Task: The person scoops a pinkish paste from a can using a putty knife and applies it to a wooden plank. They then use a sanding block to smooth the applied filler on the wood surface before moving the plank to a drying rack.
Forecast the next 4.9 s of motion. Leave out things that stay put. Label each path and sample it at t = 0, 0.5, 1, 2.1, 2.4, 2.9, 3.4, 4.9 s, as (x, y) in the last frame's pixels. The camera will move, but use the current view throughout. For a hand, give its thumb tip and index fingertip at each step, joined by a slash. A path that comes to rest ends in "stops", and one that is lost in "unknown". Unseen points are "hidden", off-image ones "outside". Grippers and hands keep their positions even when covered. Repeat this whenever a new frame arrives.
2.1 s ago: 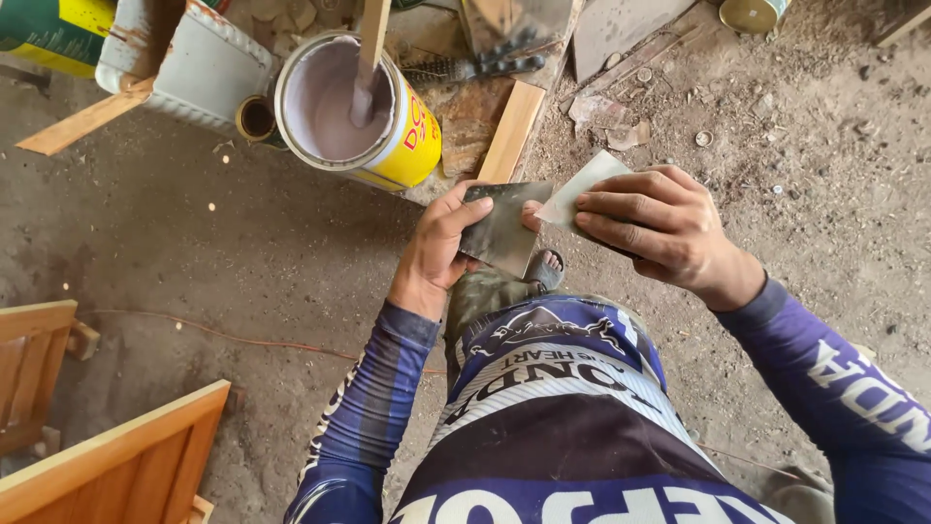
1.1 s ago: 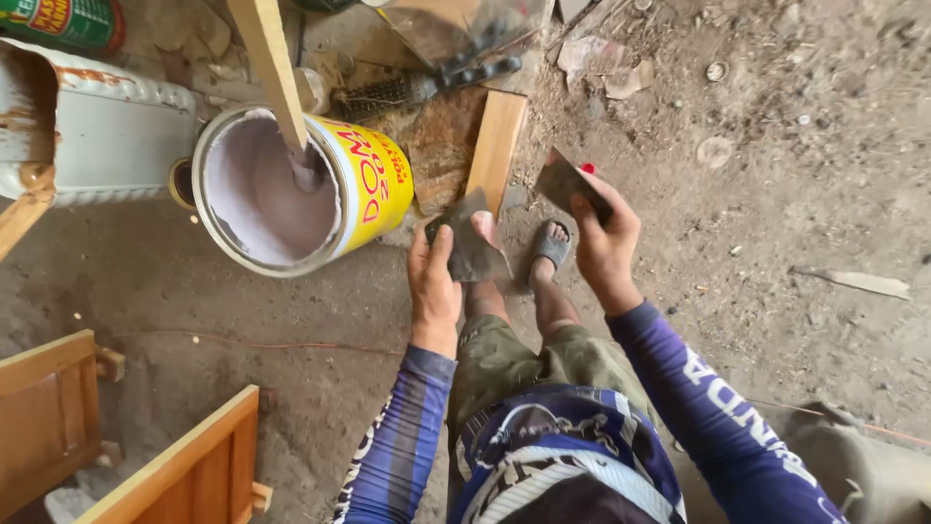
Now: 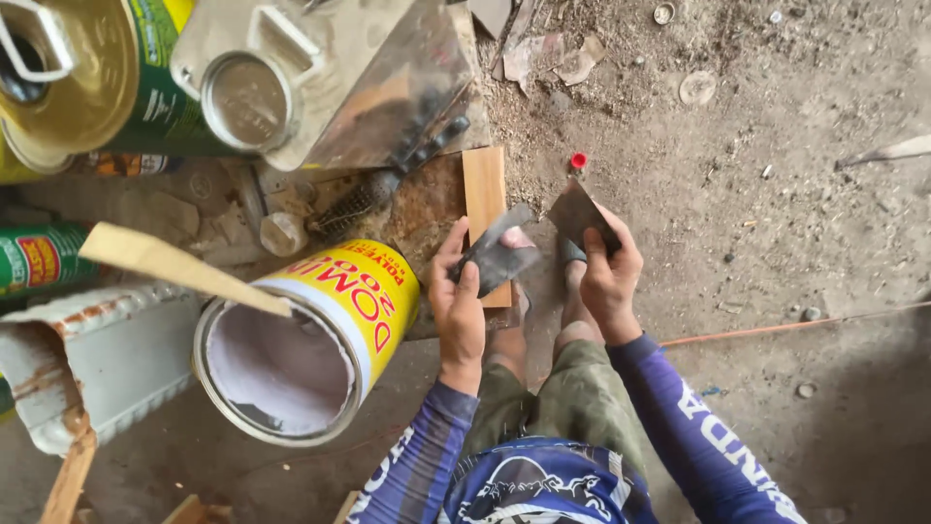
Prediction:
square metal scraper with a blob of pink filler: (498, 252) (501, 285) (499, 286) (499, 287) (514, 297) (549, 356) (563, 397) (487, 264)
square metal scraper with a pink-smeared corner: (582, 217) (578, 205) (508, 183) (583, 195) (658, 247) (724, 327) (669, 367) (505, 189)
left hand: (473, 262)/(474, 258) (468, 275)/(471, 276) (468, 275)/(465, 280) (472, 267)/(469, 278) (481, 283)/(487, 279) (505, 353)/(511, 318) (514, 404)/(509, 360) (466, 263)/(468, 268)
right hand: (590, 228)/(598, 204) (560, 219)/(587, 216) (500, 208)/(511, 189) (584, 210)/(585, 187) (679, 261)/(683, 243) (752, 378)/(711, 385) (737, 380)/(662, 410) (493, 213)/(511, 186)

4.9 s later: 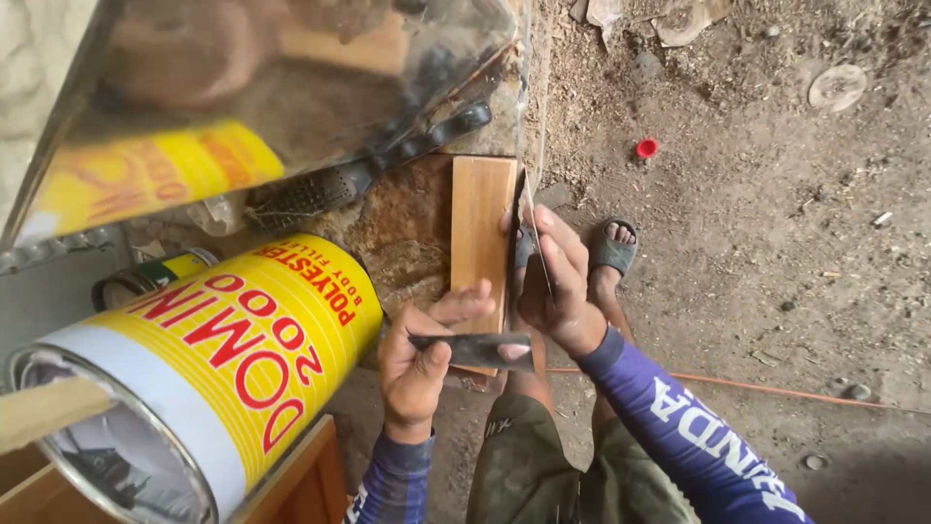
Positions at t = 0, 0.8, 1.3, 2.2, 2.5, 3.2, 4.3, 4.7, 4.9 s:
square metal scraper with a blob of pink filler: (474, 351) (478, 355) (473, 356) (468, 358) (467, 358) (454, 377) (474, 425) (469, 437) (474, 429)
square metal scraper with a pink-smeared corner: (535, 233) (526, 225) (582, 247) (524, 256) (524, 286) (581, 231) (476, 325) (561, 204) (559, 219)
left hand: (443, 346)/(449, 344) (444, 352)/(442, 349) (435, 351)/(441, 347) (427, 346)/(437, 347) (424, 346)/(435, 347) (427, 358)/(433, 356) (456, 423)/(468, 417) (452, 429)/(457, 425) (457, 424)/(458, 428)
right hand: (510, 258)/(544, 235) (510, 252)/(519, 214) (577, 279)/(580, 224) (526, 275)/(518, 247) (528, 306)/(514, 285) (618, 292)/(536, 221) (511, 375)/(457, 325) (571, 258)/(565, 186) (562, 265)/(564, 207)

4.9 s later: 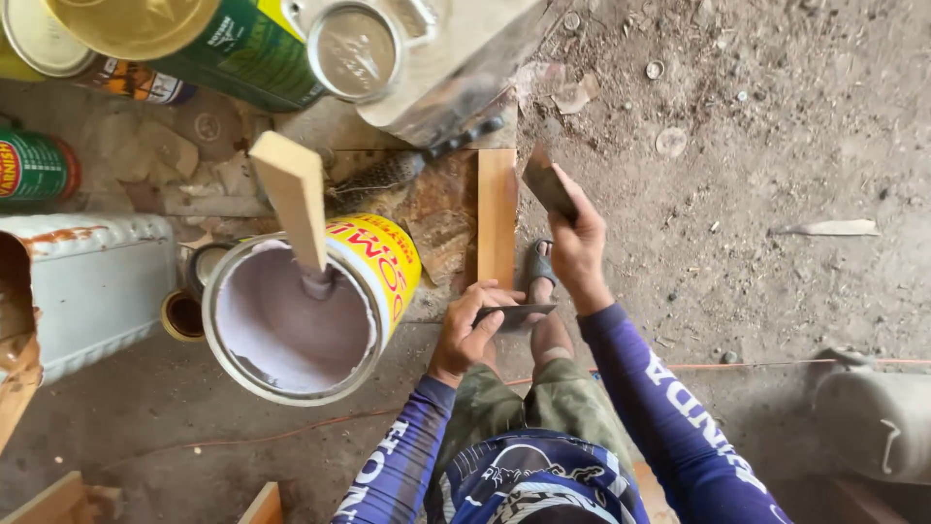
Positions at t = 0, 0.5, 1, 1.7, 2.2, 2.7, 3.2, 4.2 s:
square metal scraper with a blob of pink filler: (515, 316) (513, 317) (516, 325) (511, 262) (541, 316) (535, 349) (463, 346) (509, 348)
square metal scraper with a pink-smeared corner: (548, 185) (523, 197) (527, 193) (597, 226) (591, 182) (624, 196) (581, 122) (544, 174)
left hand: (505, 312)/(501, 322) (498, 306)/(498, 318) (499, 310)/(497, 322) (494, 248)/(489, 205) (524, 301)/(521, 269) (508, 331)/(508, 326) (480, 368)/(489, 375) (519, 306)/(509, 328)
right hand: (550, 217)/(553, 174) (519, 212)/(523, 176) (535, 224)/(524, 182) (605, 256)/(600, 204) (604, 217)/(603, 182) (638, 203)/(630, 176) (596, 138)/(577, 121) (564, 171)/(547, 159)

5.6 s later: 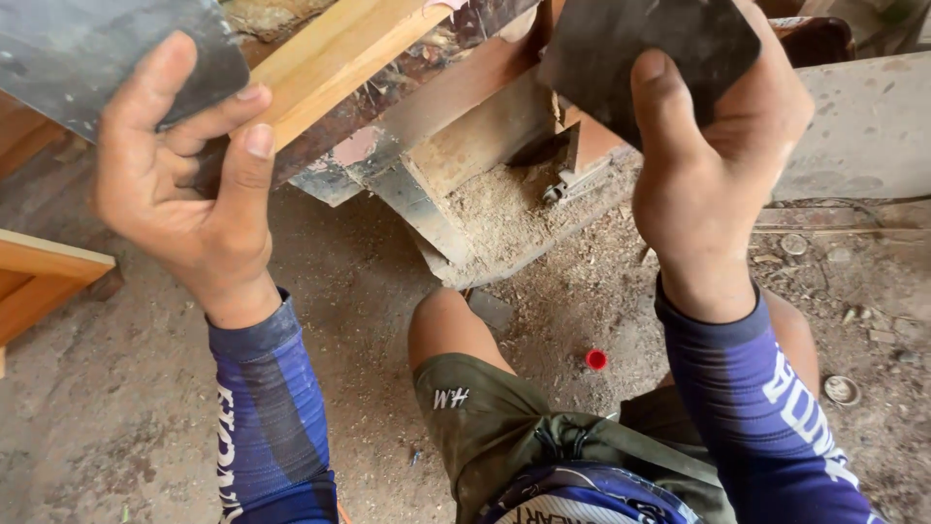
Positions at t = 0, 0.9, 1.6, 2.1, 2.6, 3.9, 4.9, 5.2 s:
square metal scraper with a blob of pink filler: (109, 51) (125, 85) (104, 59) (109, 64) (104, 72) (106, 32) (102, 18) (101, 25)
square metal scraper with a pink-smeared corner: (647, 58) (541, 81) (512, 134) (568, 70) (533, 66) (589, 74) (518, 45) (600, 96)
short light wooden plank: (349, 58) (343, 74) (366, 59) (364, 62) (358, 63) (387, 50) (384, 49) (395, 42)
left hand: (259, 124)/(162, 58) (274, 140)/(192, 69) (269, 141)/(186, 71) (261, 138)/(190, 72) (262, 141)/(191, 74) (257, 144)/(193, 79) (262, 160)/(201, 92) (263, 155)/(203, 89)
right hand: (657, 72)/(663, 25) (555, 118)/(546, 28) (526, 173)/(512, 102) (580, 106)/(587, 20) (527, 78)/outside (592, 101)/(592, 19) (488, 91)/(476, 73) (554, 141)/(556, 133)

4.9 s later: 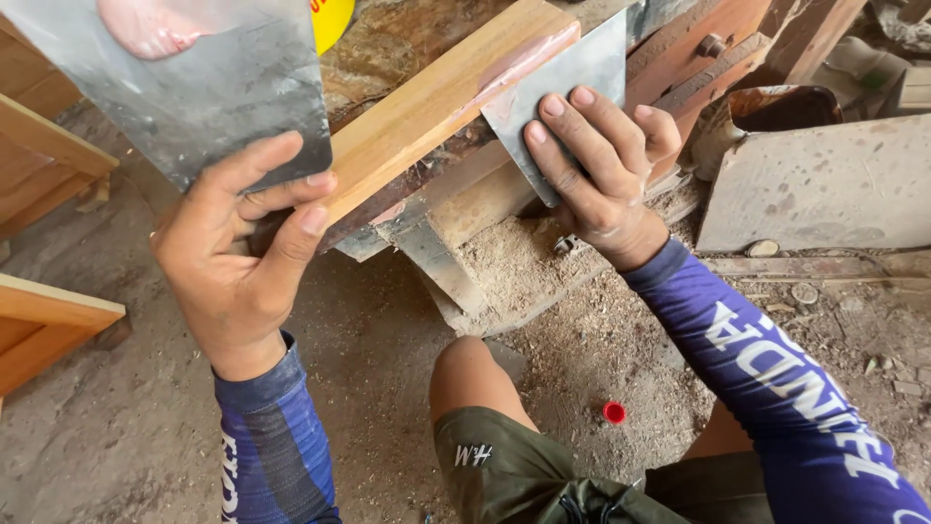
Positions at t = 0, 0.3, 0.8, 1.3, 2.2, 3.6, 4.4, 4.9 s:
square metal scraper with a blob of pink filler: (196, 76) (195, 82) (206, 87) (184, 74) (179, 64) (191, 46) (252, 111) (260, 119)
square metal scraper with a pink-smeared corner: (560, 99) (643, 144) (584, 93) (603, 90) (593, 86) (751, 111) (618, 113) (570, 141)
short light wooden plank: (444, 102) (454, 97) (443, 105) (450, 109) (447, 109) (458, 82) (430, 107) (428, 111)
left hand: (322, 203)/(273, 140) (324, 199)/(276, 138) (326, 194)/(282, 132) (316, 202)/(270, 142) (309, 207)/(269, 150) (324, 180)/(278, 114) (349, 189)/(312, 122) (353, 186)/(314, 122)
right hand: (529, 139)/(520, 124) (595, 186)/(600, 178) (557, 137)/(542, 107) (562, 137)/(558, 122) (563, 129)/(563, 122) (745, 161)/(774, 85) (623, 148)/(610, 79) (574, 181)/(569, 113)

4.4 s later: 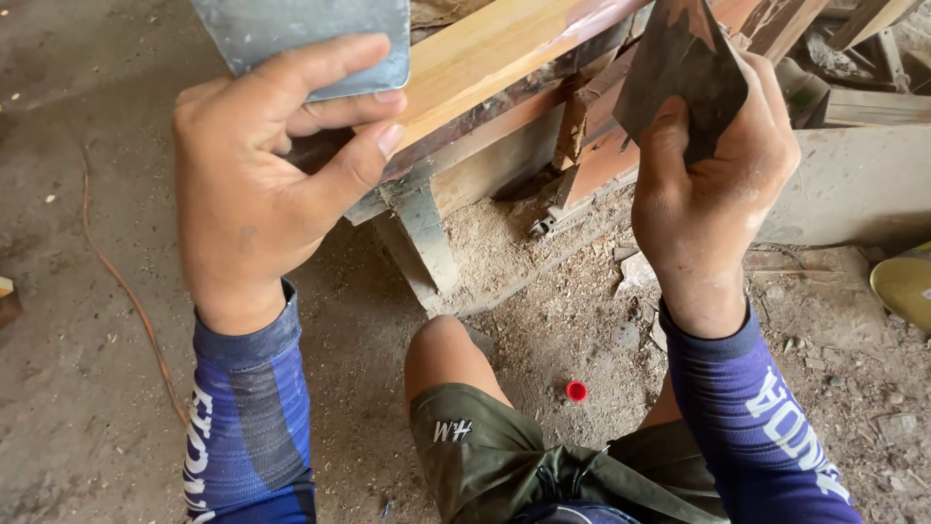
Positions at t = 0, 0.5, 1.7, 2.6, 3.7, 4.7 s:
square metal scraper with a blob of pink filler: (303, 29) (312, 39) outside outside (596, 300) (594, 299)
square metal scraper with a pink-smeared corner: (679, 80) (628, 106) (713, 225) (701, 258) (665, 316) (667, 282)
short light wooden plank: (502, 51) (501, 54) (525, 43) (482, 50) stops
left hand: (396, 135)/(372, 51) (402, 132)/(377, 51) (419, 99)/(367, 24) (261, 151)/(207, 77) (577, 305)/(580, 289) (582, 284)/(579, 288)
right hand: (677, 117)/(679, 44) (624, 147)/(634, 75) (724, 261)/(726, 262) (711, 285)/(711, 278) (638, 343)/(652, 325) (671, 338)/(649, 305)

